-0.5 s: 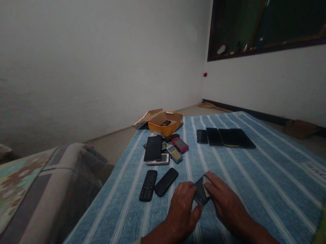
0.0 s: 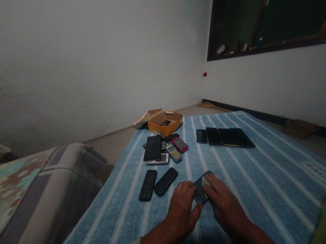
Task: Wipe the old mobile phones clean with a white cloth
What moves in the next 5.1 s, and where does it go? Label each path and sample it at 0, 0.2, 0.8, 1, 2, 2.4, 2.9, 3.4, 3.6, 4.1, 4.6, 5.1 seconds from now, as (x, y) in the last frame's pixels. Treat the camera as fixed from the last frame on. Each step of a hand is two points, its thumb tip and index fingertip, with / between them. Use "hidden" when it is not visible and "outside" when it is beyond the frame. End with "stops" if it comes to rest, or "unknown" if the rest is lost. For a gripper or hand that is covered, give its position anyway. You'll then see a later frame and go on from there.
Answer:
white cloth: (206, 184) (203, 186) (205, 184) (201, 190) (205, 185) (202, 190) (205, 185) (205, 184) stops
pink phone: (179, 144) (179, 144) (179, 144) (179, 144) (179, 144) (179, 144) (179, 144) (179, 144) (179, 144) (175, 137) (177, 139) (182, 142)
left hand: (197, 205)/(200, 190) (197, 205)/(199, 189) (197, 204)/(199, 189) (196, 204)/(199, 189) (198, 204)/(200, 190) (197, 202)/(200, 189) (196, 203)/(199, 189) (196, 201)/(197, 188) (189, 178)/(190, 169) (187, 145)/(183, 140) (187, 146)/(186, 145) (189, 148)/(190, 147)
right hand: (215, 195)/(201, 188) (212, 198)/(198, 192) (214, 196)/(200, 189) (210, 201)/(196, 194) (214, 196)/(201, 192) (209, 201)/(196, 194) (213, 198)/(200, 193) (213, 196)/(200, 190) (213, 196)/(199, 189) (212, 197)/(198, 189) (212, 198)/(199, 191) (214, 199)/(200, 191)

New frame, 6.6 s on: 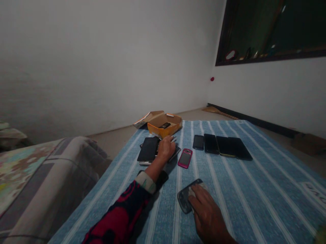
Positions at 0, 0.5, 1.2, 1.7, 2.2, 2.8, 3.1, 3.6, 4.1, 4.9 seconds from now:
silver phone with yellowish keypad: (173, 140) (185, 139) (184, 143) stops
left hand: (172, 143)/(175, 141) (189, 142)/(186, 138) (173, 160)/(173, 154) (170, 156)/(179, 151) unknown

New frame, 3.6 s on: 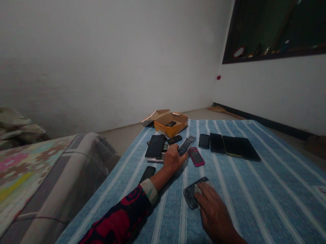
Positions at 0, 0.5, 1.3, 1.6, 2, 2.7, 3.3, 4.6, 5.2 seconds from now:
dark keypad phone with silver edges: (184, 147) (184, 148) (183, 147) (182, 148) (181, 148) (184, 152) (179, 157) stops
large black smartphone: (155, 146) (155, 146) (155, 146) (155, 146) (155, 146) (155, 146) (152, 147) (138, 148) (135, 147)
left hand: (185, 153)/(180, 150) (185, 154)/(180, 153) (181, 145)/(185, 149) (180, 145)/(184, 149) (179, 144)/(184, 151) (184, 158)/(180, 156) (168, 148)/(164, 144) (145, 152)/(138, 146) (150, 154)/(148, 154)

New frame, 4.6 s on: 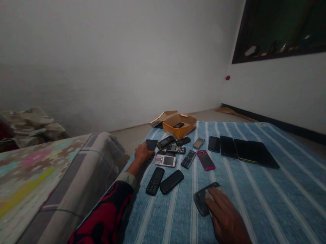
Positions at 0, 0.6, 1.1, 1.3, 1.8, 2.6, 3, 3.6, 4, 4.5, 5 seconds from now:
glossy black bar phone: (166, 141) (166, 141) (166, 141) (166, 141) (166, 141) (167, 141) (168, 140) (167, 150) (165, 145) (167, 140) (166, 142)
left hand: (154, 152)/(147, 145) (159, 154)/(157, 154) (159, 159)/(158, 162) (160, 160)/(159, 162) (160, 162)/(159, 163) (161, 148)/(161, 144) (165, 147)/(165, 141) (157, 158)/(161, 151) (157, 153)/(160, 145) (162, 146)/(162, 140) (178, 173)/(179, 164)

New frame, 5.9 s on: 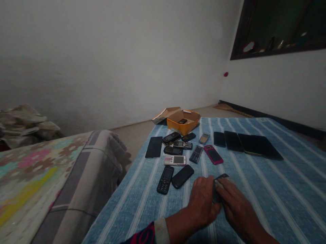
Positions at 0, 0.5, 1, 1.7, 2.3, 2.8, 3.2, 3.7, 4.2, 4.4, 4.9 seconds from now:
white cloth: (217, 184) (225, 181) (219, 184) (220, 180) (224, 180) (219, 185) (220, 185) (224, 183) (225, 189) (220, 183) (226, 183)
left hand: (219, 207)/(216, 181) (219, 208)/(216, 182) (220, 207)/(217, 183) (219, 207)/(217, 184) (220, 208)/(217, 186) stops
right hand: (226, 198)/(214, 188) (229, 191)/(218, 183) (225, 195)/(212, 185) (225, 192)/(213, 184) (227, 190)/(217, 184) (225, 196)/(213, 188) (226, 197)/(215, 190) (229, 195)/(218, 188) (230, 196)/(219, 183) (229, 199)/(216, 187) (232, 194)/(221, 187)

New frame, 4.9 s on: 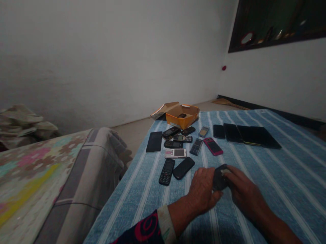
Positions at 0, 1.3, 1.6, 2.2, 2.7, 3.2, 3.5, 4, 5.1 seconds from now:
white cloth: (225, 172) (218, 177) (223, 175) stops
rounded black phone: (183, 168) (183, 168) (183, 168) (183, 168) (185, 163) (190, 162) (188, 162) (186, 164) (184, 168)
left hand: (221, 195)/(218, 176) (221, 194)/(218, 177) (221, 196)/(218, 179) (224, 198)/(218, 177) (194, 174)/(197, 166) (188, 167)/(188, 167) (184, 161)/(187, 161) (184, 166)/(186, 162) (187, 176)/(184, 170)
right hand: (231, 182)/(221, 176) (227, 189)/(215, 182) (232, 185)/(220, 177) (232, 184)/(220, 178) stops

